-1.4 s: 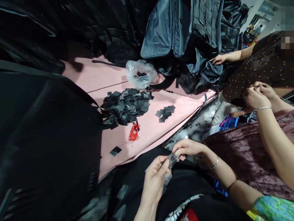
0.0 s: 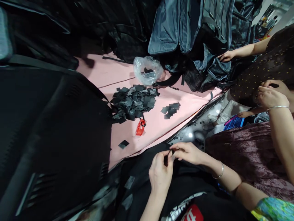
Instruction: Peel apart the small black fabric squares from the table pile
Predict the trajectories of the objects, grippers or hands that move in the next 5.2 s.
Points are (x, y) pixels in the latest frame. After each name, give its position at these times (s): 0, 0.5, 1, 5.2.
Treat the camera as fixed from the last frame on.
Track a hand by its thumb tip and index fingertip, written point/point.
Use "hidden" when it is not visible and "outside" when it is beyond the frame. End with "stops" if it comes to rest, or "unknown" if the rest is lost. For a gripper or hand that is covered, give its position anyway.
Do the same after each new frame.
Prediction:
small stack of black fabric squares: (170, 156) (145, 170) (169, 162) hidden
left hand: (170, 155)/(170, 154) (150, 159)/(148, 162) (166, 156)/(165, 153) unknown
right hand: (174, 150)/(171, 150) (188, 128)/(187, 135) (164, 154)/(168, 157) (138, 124)/(140, 126)

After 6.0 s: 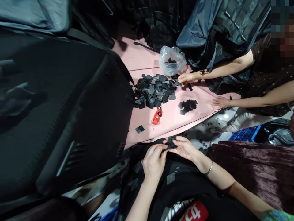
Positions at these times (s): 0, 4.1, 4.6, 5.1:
small stack of black fabric squares: hidden hidden (158, 109) (166, 145)
right hand: (173, 142)/(168, 140) (208, 89)/(210, 96) (218, 87)/(199, 90) (190, 139)/(185, 139)

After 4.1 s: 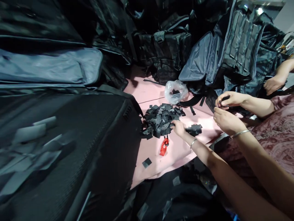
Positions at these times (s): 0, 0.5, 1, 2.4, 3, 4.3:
small stack of black fabric squares: hidden (168, 141) (179, 181) (178, 187) (179, 189) (181, 190)
right hand: (213, 117)/(216, 121) (222, 114)/(204, 116) (200, 168)/(195, 168) (202, 174)/(200, 168) (183, 184)/(185, 185) (184, 186)/(187, 187)

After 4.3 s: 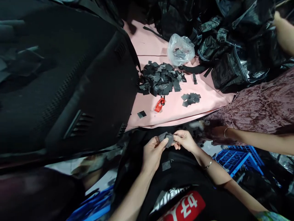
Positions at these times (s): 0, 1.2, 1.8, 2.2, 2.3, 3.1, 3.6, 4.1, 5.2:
small stack of black fabric squares: (167, 139) (163, 139) (164, 139) (169, 141) (169, 140) (169, 142) (167, 144) (157, 142) (151, 140)
left hand: (168, 140)/(166, 138) (166, 138)/(162, 139) (168, 140)/(165, 139) (171, 141)/(169, 142) (169, 141)/(167, 144) (171, 142)/(171, 143) (167, 140)/(168, 139) (160, 137)/(161, 140) (155, 138)/(154, 142)
right hand: (171, 137)/(173, 140) (191, 142)/(192, 135) (179, 125)/(177, 128) (174, 135)/(175, 138) (175, 131)/(177, 136) (169, 136)/(169, 136) (167, 135)/(175, 141) (171, 136)/(171, 137) unknown

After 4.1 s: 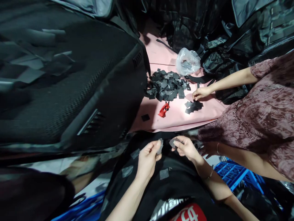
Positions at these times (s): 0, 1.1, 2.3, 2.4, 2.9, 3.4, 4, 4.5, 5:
small stack of black fabric squares: (159, 146) (153, 144) (162, 149) (162, 150) (161, 148) (150, 145) (143, 146) (153, 147) (151, 151)
single black fabric square: hidden hidden hidden hidden hidden (169, 147) (161, 152) hidden hidden
left hand: (162, 142)/(162, 145) (158, 143)/(156, 146) (164, 145)/(159, 154) (164, 145)/(161, 154) (161, 145)/(161, 149) (150, 143)/(151, 147) (145, 143)/(146, 146) (152, 145)/(154, 147) (146, 148)/(151, 149)

